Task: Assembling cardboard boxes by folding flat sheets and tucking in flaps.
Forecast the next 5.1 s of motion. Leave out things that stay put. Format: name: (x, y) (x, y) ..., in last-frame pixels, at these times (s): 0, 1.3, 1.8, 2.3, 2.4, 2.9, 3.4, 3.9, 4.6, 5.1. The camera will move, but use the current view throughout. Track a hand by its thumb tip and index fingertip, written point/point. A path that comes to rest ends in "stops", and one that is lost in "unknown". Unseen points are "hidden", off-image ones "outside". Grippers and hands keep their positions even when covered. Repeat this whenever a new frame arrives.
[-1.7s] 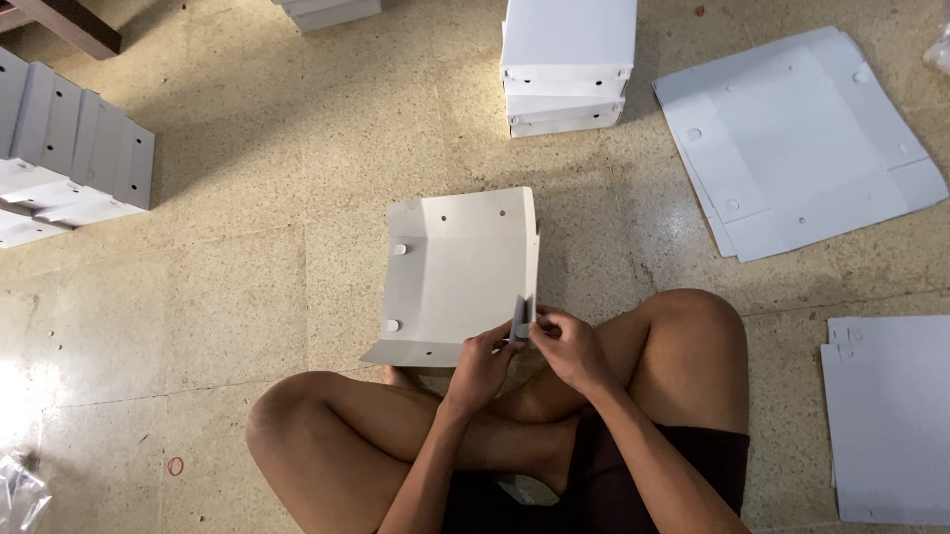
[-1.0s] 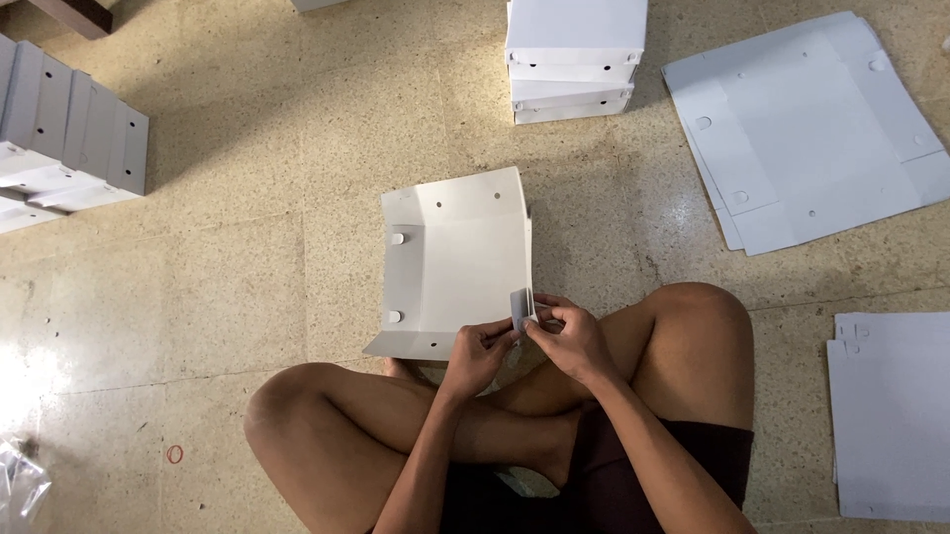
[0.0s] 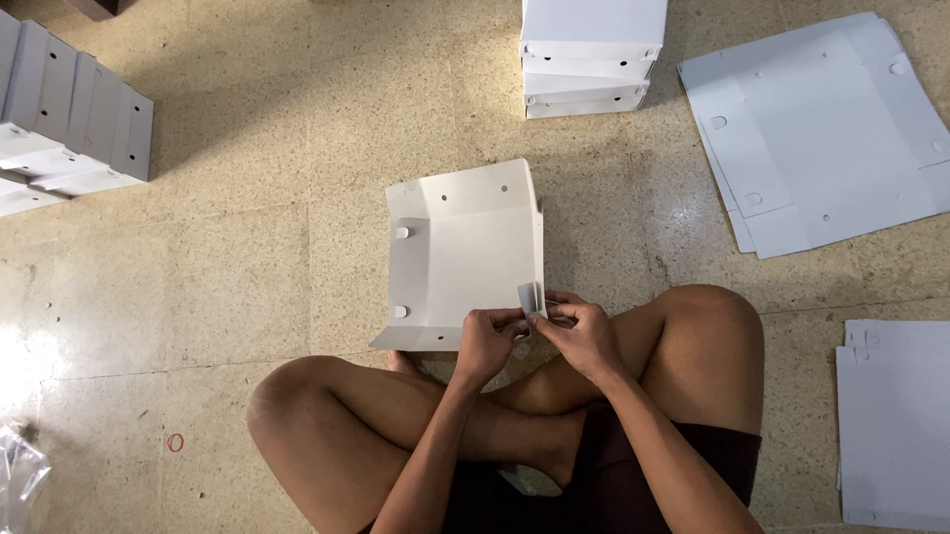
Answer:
deep white cardboard box with grey interior: (463, 260) (446, 292) (450, 302) (455, 297) (453, 296) (457, 293) (464, 285) (504, 279) (521, 322) (524, 329)
left hand: (526, 324)/(528, 314) (507, 245)/(508, 230) (527, 296)/(528, 272) (522, 288)/(530, 281) (527, 287)/(529, 279) (526, 283)/(526, 278) (530, 263)/(538, 262) (567, 355)/(583, 341) (442, 280)/(396, 228) (432, 270)/(454, 261)
right hand: (531, 319)/(536, 318) (535, 288)/(537, 281) (543, 280)/(540, 280) (539, 279)/(541, 276) (534, 284)/(539, 280) (537, 283)/(541, 281) (532, 303)/(540, 257) (611, 256)/(591, 234) (596, 295)/(579, 306) (612, 294)/(595, 286)

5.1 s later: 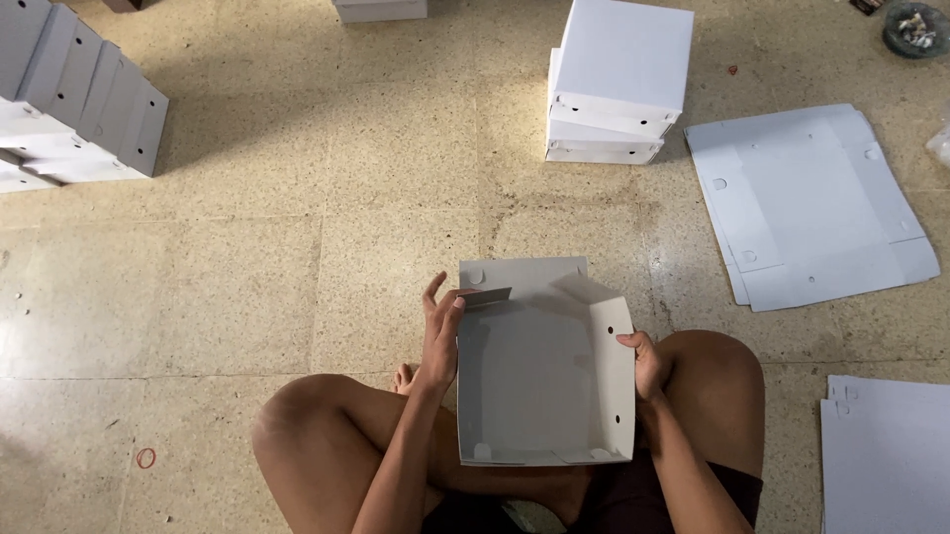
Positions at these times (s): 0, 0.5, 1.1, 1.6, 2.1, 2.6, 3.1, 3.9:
left hand: (464, 300)/(482, 293) (417, 282)/(429, 265) (580, 475)/(586, 444) (583, 471)/(587, 424) (570, 446)/(559, 401) (564, 441)/(570, 422) (566, 438)/(574, 420) (577, 444)/(574, 421)
right hand: (624, 338)/(607, 329) (648, 311)/(625, 317) (592, 467)/(594, 437) (593, 455)/(592, 457) (582, 436)/(586, 439) (580, 441)/(589, 441) (580, 445)/(591, 455) (588, 443)/(593, 448)

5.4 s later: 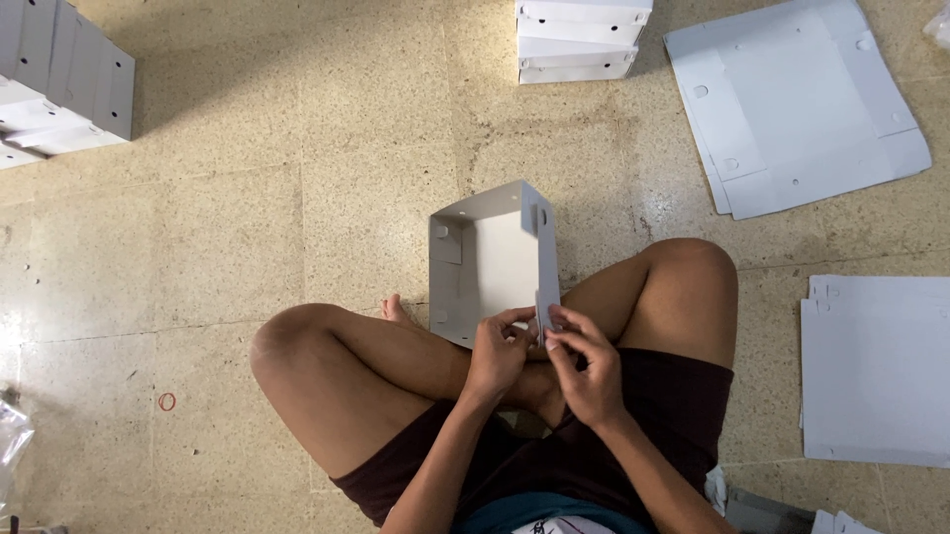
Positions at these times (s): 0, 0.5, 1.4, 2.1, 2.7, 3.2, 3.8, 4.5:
deep white cardboard box with grey interior: (493, 264) (496, 291) (474, 281) (460, 292) (492, 255) (498, 205) (480, 218) (487, 218)
left hand: (533, 331)/(540, 314) (515, 279)/(517, 253) (510, 308)/(523, 289) (524, 307)/(519, 305) (526, 297)/(529, 287) (528, 276)/(547, 258) (446, 290)/(446, 286) (458, 267)/(450, 242)
right hand: (547, 341)/(543, 336) (538, 319)/(555, 288) (537, 305)/(541, 306) (524, 324)/(544, 288) (548, 332)/(547, 292) (560, 261)/(581, 215) (543, 278)/(534, 269) (510, 283)/(538, 263)

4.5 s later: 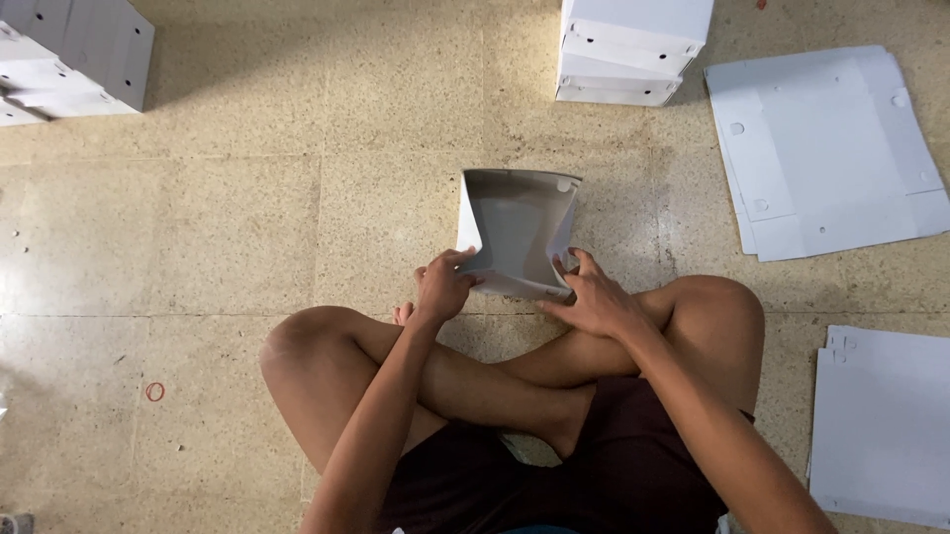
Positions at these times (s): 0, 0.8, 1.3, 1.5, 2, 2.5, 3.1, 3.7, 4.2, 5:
deep white cardboard box with grey interior: (517, 233) (512, 226) (489, 211) (518, 229) (508, 217) (502, 214) (492, 201) (441, 202) (407, 191) (407, 191)
white cardboard lid sheet with narrow flaps: (888, 424) (888, 424) (888, 424) (888, 424) (888, 424) (888, 424) (888, 424) (888, 424) (888, 424) (864, 401)
left hand: (481, 280)/(475, 253) (484, 287)/(467, 257) (463, 265)/(431, 246) (497, 279)/(464, 245) (461, 260)/(396, 228) (473, 246)/(443, 236) (479, 275)/(436, 224) (452, 272)/(446, 255) (698, 273)/(698, 239) (859, 371)/(855, 362)
right hand: (537, 303)/(564, 284) (560, 277)/(574, 274) (560, 289)/(577, 243) (539, 298)/(570, 240) (537, 305)/(559, 289) (558, 270)/(610, 222) (531, 269)/(555, 247) (777, 291)/(786, 267) (849, 427)/(924, 426) (835, 432)/(902, 426)

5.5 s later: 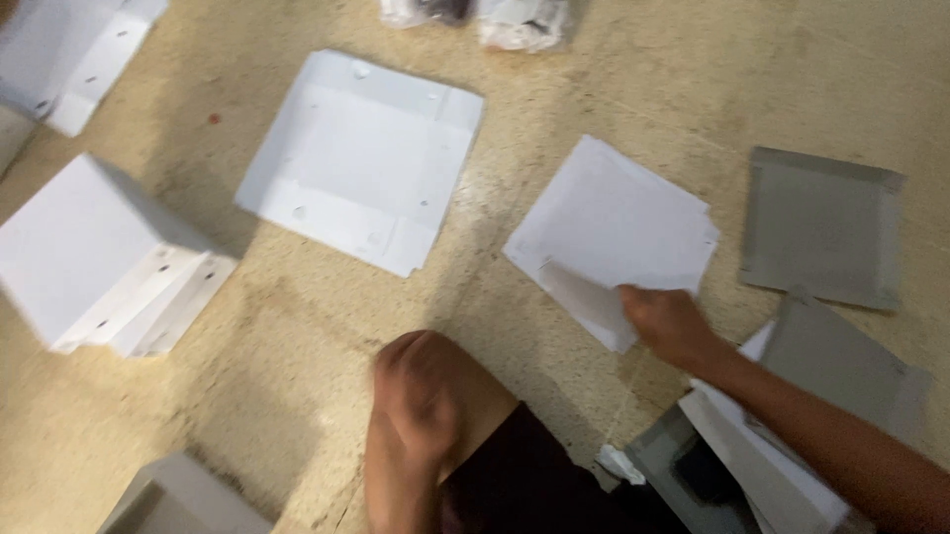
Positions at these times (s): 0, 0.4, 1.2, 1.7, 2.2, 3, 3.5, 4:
white cardboard lid sheet with narrow flaps: (612, 249) (535, 112) (341, 405) (349, 420) (330, 427) (314, 429) (311, 428) (350, 434)
left hand: (439, 393)/(444, 342) outside/(256, 523) outside outside outside outside outside outside
right hand: (629, 308)/(630, 307) (564, 202)/(557, 188) (344, 402)/(343, 370) (340, 410)/(336, 389) (336, 397)/(333, 409) (319, 466)/(334, 450) (315, 483)/(306, 468) (289, 461)/(281, 444)

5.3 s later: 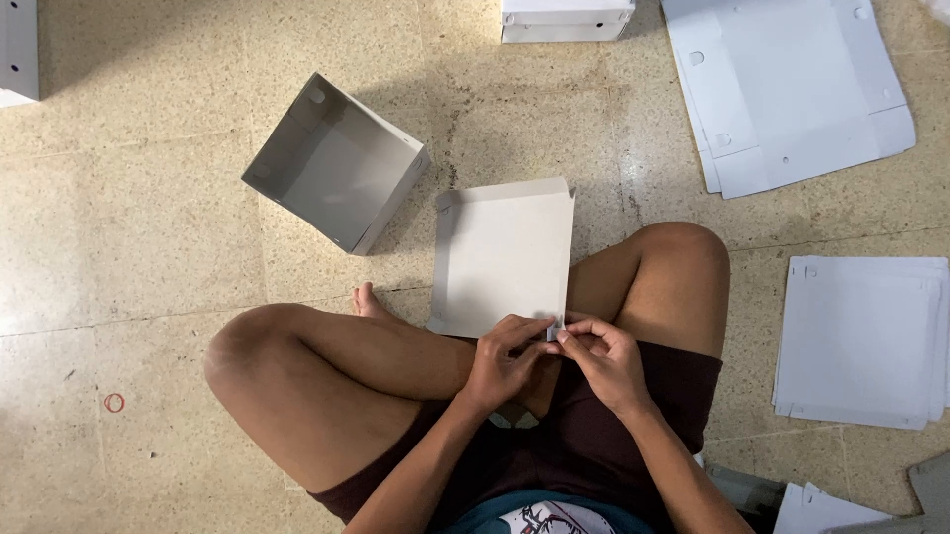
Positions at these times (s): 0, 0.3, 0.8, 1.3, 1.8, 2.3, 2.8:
white cardboard lid sheet with narrow flaps: (503, 258) (499, 256) (488, 255) (513, 269) (507, 285) (514, 281) (502, 278)
left hand: (557, 347)/(555, 321) (548, 338)/(552, 322) (545, 334)/(548, 321) (548, 362)/(564, 345) (571, 244)/(568, 241) (566, 280)/(562, 266) (561, 278)/(565, 271)
right hand: (563, 338)/(563, 338) (556, 333)/(557, 333) (548, 339)/(553, 330) (566, 301)/(593, 268) (568, 285)/(578, 248) (582, 287)/(587, 273) (579, 276)/(581, 275)

